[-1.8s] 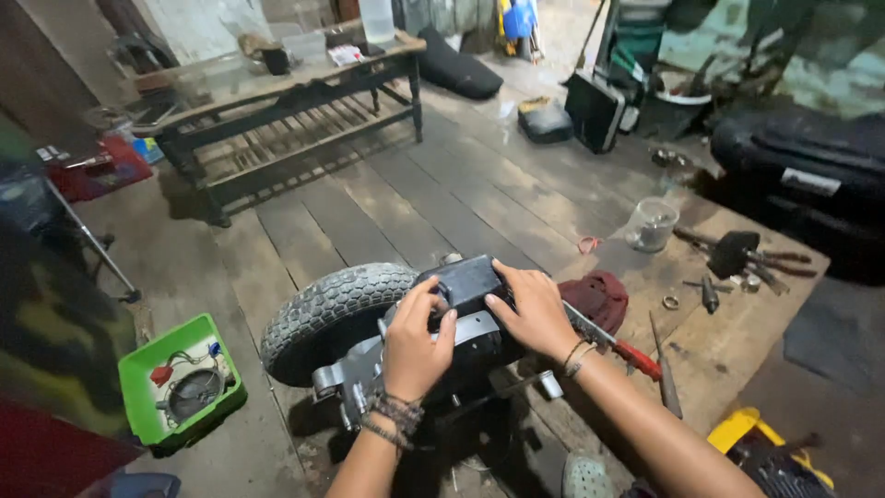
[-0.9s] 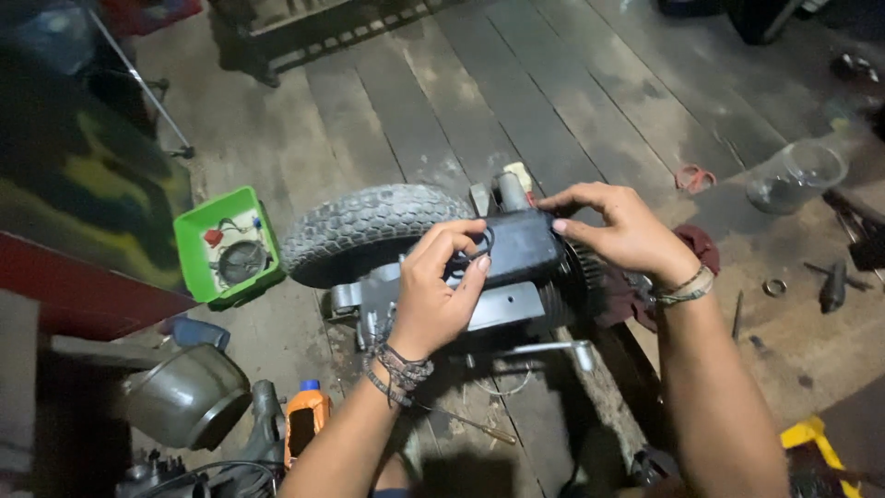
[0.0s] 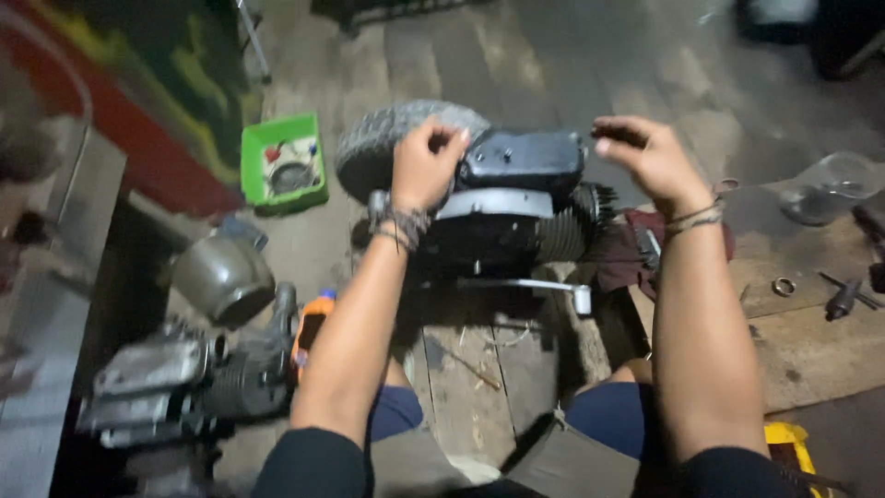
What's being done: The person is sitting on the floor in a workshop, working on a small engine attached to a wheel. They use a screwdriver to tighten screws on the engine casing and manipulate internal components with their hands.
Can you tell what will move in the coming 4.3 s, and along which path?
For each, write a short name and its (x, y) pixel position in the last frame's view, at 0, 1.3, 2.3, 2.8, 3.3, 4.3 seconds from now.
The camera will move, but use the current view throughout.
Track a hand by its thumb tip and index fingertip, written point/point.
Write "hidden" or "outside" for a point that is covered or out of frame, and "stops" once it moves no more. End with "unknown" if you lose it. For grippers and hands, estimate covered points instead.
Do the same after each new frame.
black engine box cover: (523, 158) (694, 92) (772, 255) (757, 289) (749, 300) (749, 300)
slim metal screwdriver tool: hidden hidden (669, 336) (669, 336) (675, 334) (586, 140)
left hand: (468, 134)/(458, 140) (325, 121)/(354, 105) (713, 267)/(719, 241) (745, 286)/(731, 260) (776, 227)/(766, 220) (405, 145)/(412, 145)
right hand: (595, 148)/(596, 122) (724, 118)/(677, 124) (790, 270)/(814, 300) (747, 312)/(794, 334) (686, 333)/(691, 308) (665, 132)/(686, 130)

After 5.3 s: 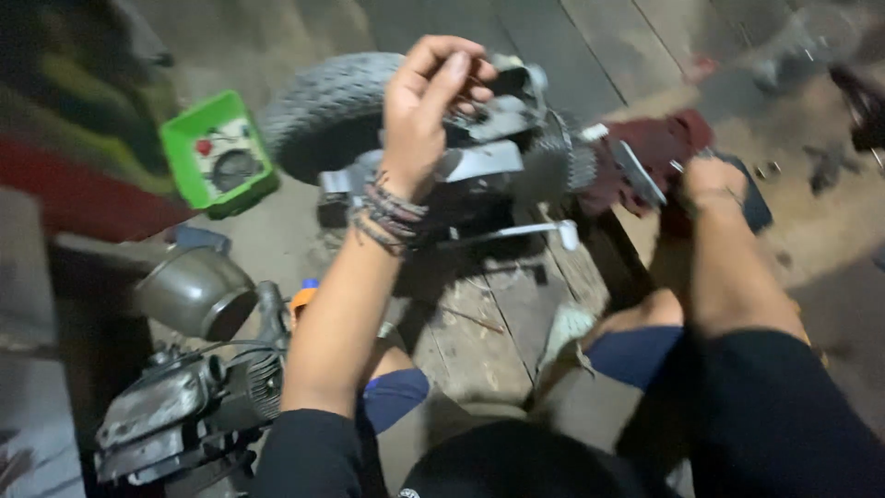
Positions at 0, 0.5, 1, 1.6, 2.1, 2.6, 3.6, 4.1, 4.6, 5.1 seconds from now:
slim metal screwdriver tool: (679, 167) (519, 77) (371, 131) (372, 145) (382, 163) (566, 45) (524, 62) (614, 42) (594, 73) (585, 85)
left hand: (462, 59)/(477, 55) (405, 96)/(417, 73) (338, 126)/(352, 120) (333, 103)/(283, 62) (255, 87)/(307, 58) (403, 102)/(411, 98) (445, 94)/(429, 47) (440, 94)/(430, 66) (447, 97)/(434, 68) (446, 100)/(433, 71)
right hand: (699, 180)/(695, 184) (518, 77)/(523, 67) (375, 137)/(378, 124) (346, 151)/(330, 138) (392, 142)/(389, 152) (577, 20)/(552, 50) (528, 81)/(532, 70) (628, 35)/(621, 16) (595, 67)/(595, 53) (575, 78)/(577, 68)

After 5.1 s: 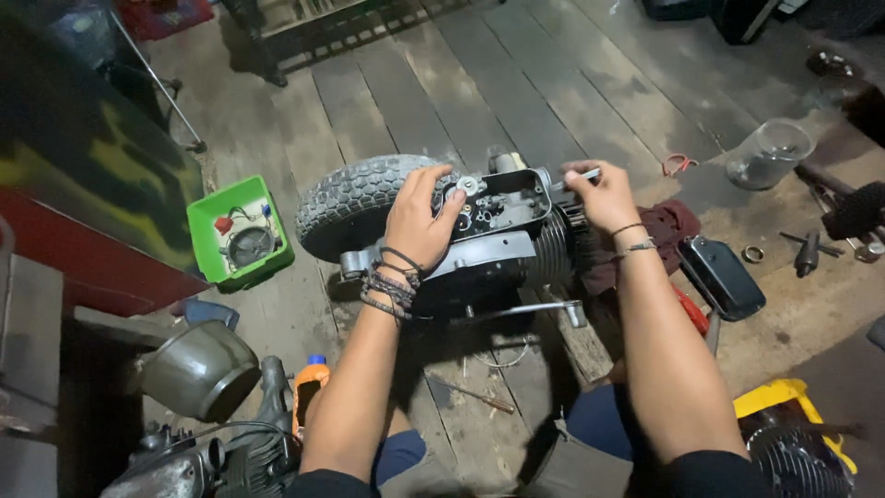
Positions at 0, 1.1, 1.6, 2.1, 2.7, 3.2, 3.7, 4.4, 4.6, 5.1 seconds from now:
slim metal screwdriver tool: (577, 180) (588, 161) (571, 193) (567, 175) (566, 198) (564, 183) (577, 174) (591, 168) (561, 187) (578, 167)
left hand: (463, 193)/(451, 169) (466, 196)/(452, 172) (473, 193)/(458, 165) (493, 195)/(480, 166) stops
right hand: (567, 173)/(568, 165) (598, 164)/(592, 155) (573, 199)/(584, 197) (572, 183)/(580, 182) (569, 201)/(573, 199) (571, 191)/(578, 190) (587, 186)/(595, 189) (596, 179)/(607, 181) (564, 193)/(571, 194) (585, 179)/(594, 182)

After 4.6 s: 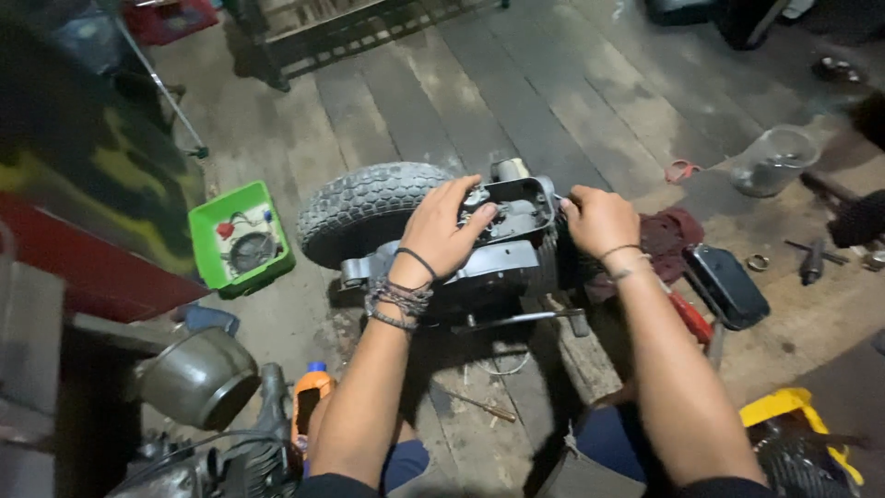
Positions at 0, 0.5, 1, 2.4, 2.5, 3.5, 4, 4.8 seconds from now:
slim metal screwdriver tool: (561, 199) (578, 179) (571, 215) (589, 177) (579, 200) (562, 194) (588, 171) (597, 177)
right hand: (564, 205)/(571, 206) (585, 192)/(595, 194) (580, 209)/(587, 209) (590, 194)/(600, 197) (582, 205)/(592, 203) (567, 199)/(575, 196) (596, 186)/(604, 190) (603, 189)/(614, 195)

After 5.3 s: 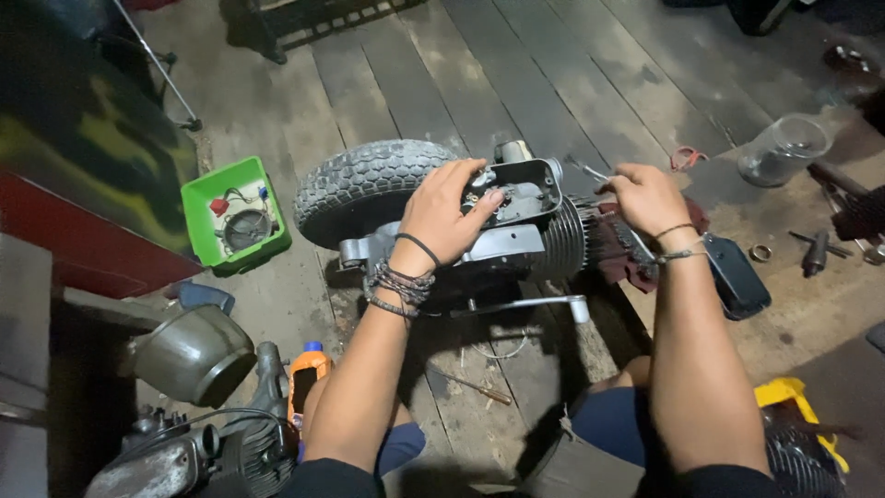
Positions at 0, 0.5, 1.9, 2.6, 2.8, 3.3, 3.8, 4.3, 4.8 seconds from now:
slim metal screwdriver tool: (593, 172) (589, 180) (592, 177) (585, 174) (613, 148) (553, 159) (566, 154) (557, 170) (568, 150)
right hand: (608, 177)/(607, 185) (594, 191)/(604, 190) (583, 165)/(587, 168) (577, 172)/(586, 173) (624, 140)/(631, 142) (544, 177)/(556, 172) (554, 160)/(563, 155) (547, 177)/(553, 174) (554, 160)/(562, 161)

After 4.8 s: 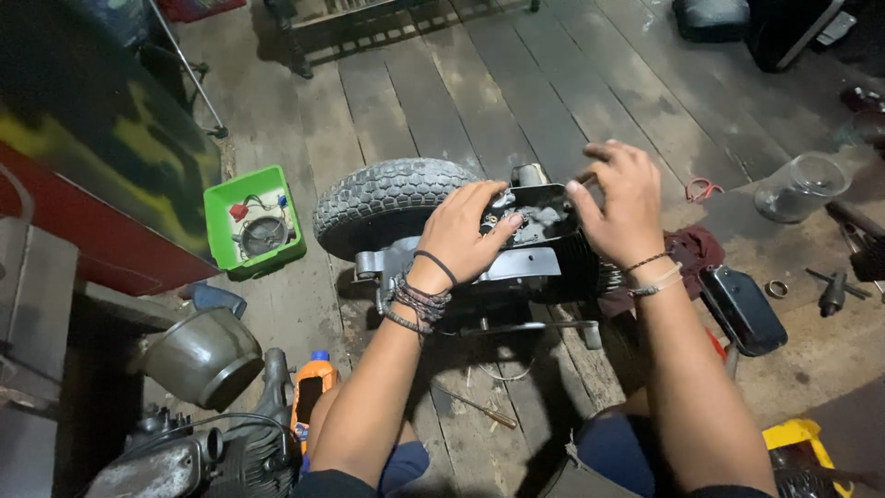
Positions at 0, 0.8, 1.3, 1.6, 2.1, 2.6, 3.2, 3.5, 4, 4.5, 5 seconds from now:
slim metal screwdriver tool: (586, 177) (578, 171) (580, 176) (573, 180) (585, 179) (579, 184) (613, 185) (603, 193) (619, 185) (601, 191) (617, 183)
left hand: (518, 219)/(507, 186) (481, 194)/(480, 176) (493, 202)/(487, 177) (497, 208)/(488, 178) (496, 209)/(490, 185) (495, 209)/(488, 184) (493, 210)/(488, 188) stops
right hand: (571, 186)/(580, 187) (561, 176)/(571, 175) (564, 174)/(572, 177) (557, 180)/(565, 181) (574, 177)/(583, 178) (565, 189)/(578, 183) (616, 176)/(622, 175) (600, 186)/(604, 185) (621, 172)/(635, 184) (593, 185)/(602, 187) (618, 172)/(626, 177)

